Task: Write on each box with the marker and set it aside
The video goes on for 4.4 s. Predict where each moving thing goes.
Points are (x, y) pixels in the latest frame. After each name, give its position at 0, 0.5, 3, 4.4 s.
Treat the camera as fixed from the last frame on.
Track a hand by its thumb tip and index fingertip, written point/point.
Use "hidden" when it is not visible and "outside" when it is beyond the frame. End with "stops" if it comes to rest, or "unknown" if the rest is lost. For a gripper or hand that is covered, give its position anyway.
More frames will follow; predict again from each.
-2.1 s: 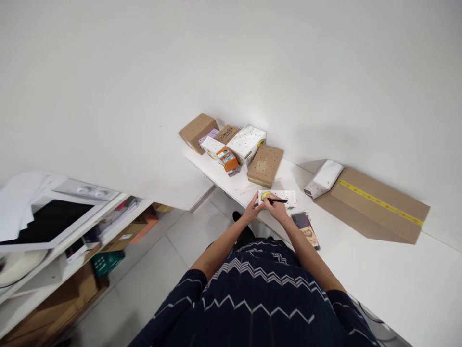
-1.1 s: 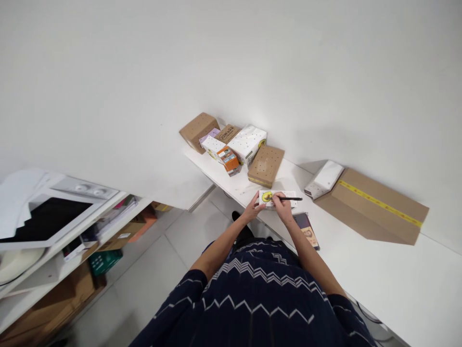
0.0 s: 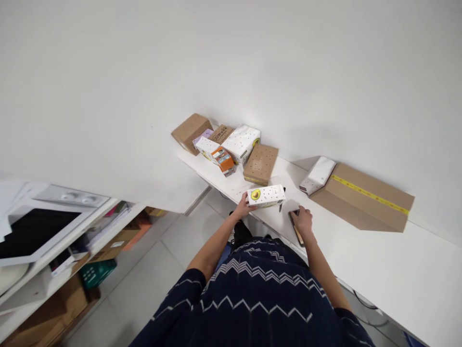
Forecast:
smartphone: (298, 227) (296, 224) (271, 219) (301, 216)
small white dotted avocado box: (266, 196) (266, 196) hidden (307, 167)
right hand: (291, 212)/(297, 207) (292, 222)/(303, 214) (282, 207)/(266, 207) (293, 223)/(298, 215)

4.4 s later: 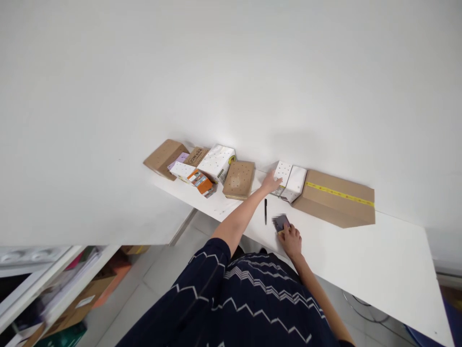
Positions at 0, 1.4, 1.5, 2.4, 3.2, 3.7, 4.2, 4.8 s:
black marker: (266, 211) (266, 211) (266, 211) (266, 211) (266, 211) (266, 211) (267, 214) (284, 211)
smartphone: (282, 227) (265, 246) stops
small brown dotted box with yellow tape: (239, 179) (244, 213) (245, 215) (246, 214) (246, 220) (247, 211) stops
left hand: (281, 179)/(277, 171) (215, 219)/(218, 216) (218, 222)/(222, 220) (213, 220)/(219, 216) (211, 216)/(217, 211) (221, 215)/(219, 211) (230, 219)/(226, 210) (246, 215)/(249, 209)
right hand: (280, 234)/(284, 225) (268, 214)/(267, 209) (269, 216)/(266, 212) (275, 214)/(269, 211) (276, 211)/(273, 203) (277, 208)/(274, 204) (269, 219)/(271, 218) (281, 202)/(283, 202)

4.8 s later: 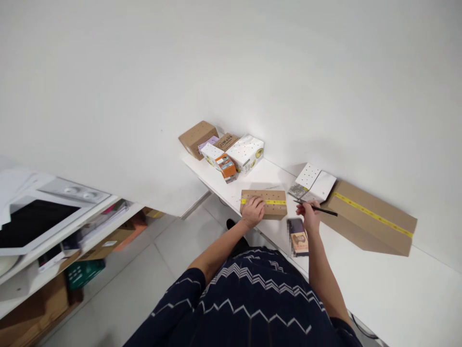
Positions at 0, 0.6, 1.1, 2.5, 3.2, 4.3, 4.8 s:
black marker: (318, 209) (289, 202) (285, 199) (289, 219) hidden hidden hidden
smartphone: (298, 236) (298, 236) (298, 236) (298, 236) (303, 234) (269, 235) (273, 236)
right hand: (303, 204)/(305, 205) (277, 197)/(275, 199) (274, 197)/(273, 200) (288, 217)/(290, 216) (303, 225)/(300, 226) (278, 217)/(260, 214) (279, 217)/(261, 214)

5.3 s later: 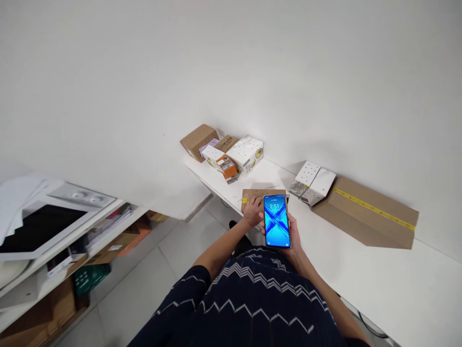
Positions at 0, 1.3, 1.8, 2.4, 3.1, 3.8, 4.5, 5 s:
smartphone: (276, 221) (301, 228) (300, 229) (300, 228) (306, 235) stops
small brown dotted box with yellow tape: (264, 199) (281, 172) (284, 175) stops
small orange patterned box: (226, 165) (226, 165) (226, 165) (235, 175) (267, 214) (267, 214) (269, 215) (266, 211)
left hand: (263, 207)/(266, 200) (281, 179)/(278, 175) (251, 170)/(245, 161) (234, 172)/(231, 169) (256, 208)/(256, 205) (262, 214)/(262, 214) (254, 212)/(259, 214) (251, 202)/(258, 208)
right hand: (284, 213)/(268, 210) (297, 232)/(304, 226) (297, 232)/(304, 226) (298, 230)/(305, 225) (269, 223)/(270, 213) (262, 223)/(269, 214) (276, 217)/(275, 214) (276, 210)/(272, 209)

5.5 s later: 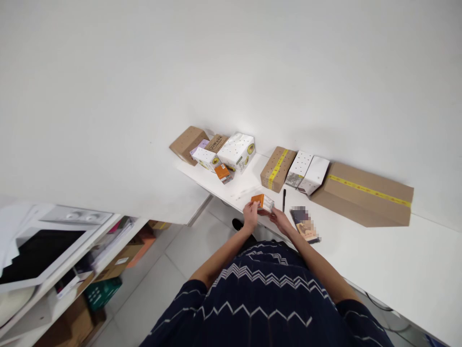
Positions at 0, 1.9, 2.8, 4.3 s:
left hand: (256, 203)/(260, 203) (263, 214)/(259, 211) (264, 218)/(266, 210) (266, 218)/(266, 212)
right hand: (272, 208)/(268, 209) (282, 207)/(281, 208) (267, 202)/(267, 203) (289, 216)/(297, 209)

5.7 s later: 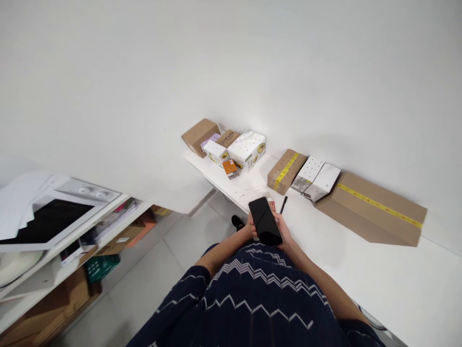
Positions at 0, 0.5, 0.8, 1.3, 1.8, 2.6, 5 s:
smartphone: (265, 221) (265, 221) (281, 222) (299, 224) (302, 225) (305, 230) (305, 230)
small orange patterned box: hidden hidden hidden (267, 207) (263, 204) (314, 178) (326, 169)
large white Super Meal avocado box: (247, 148) (247, 148) (247, 148) (247, 148) (247, 148) (247, 148) (243, 164)

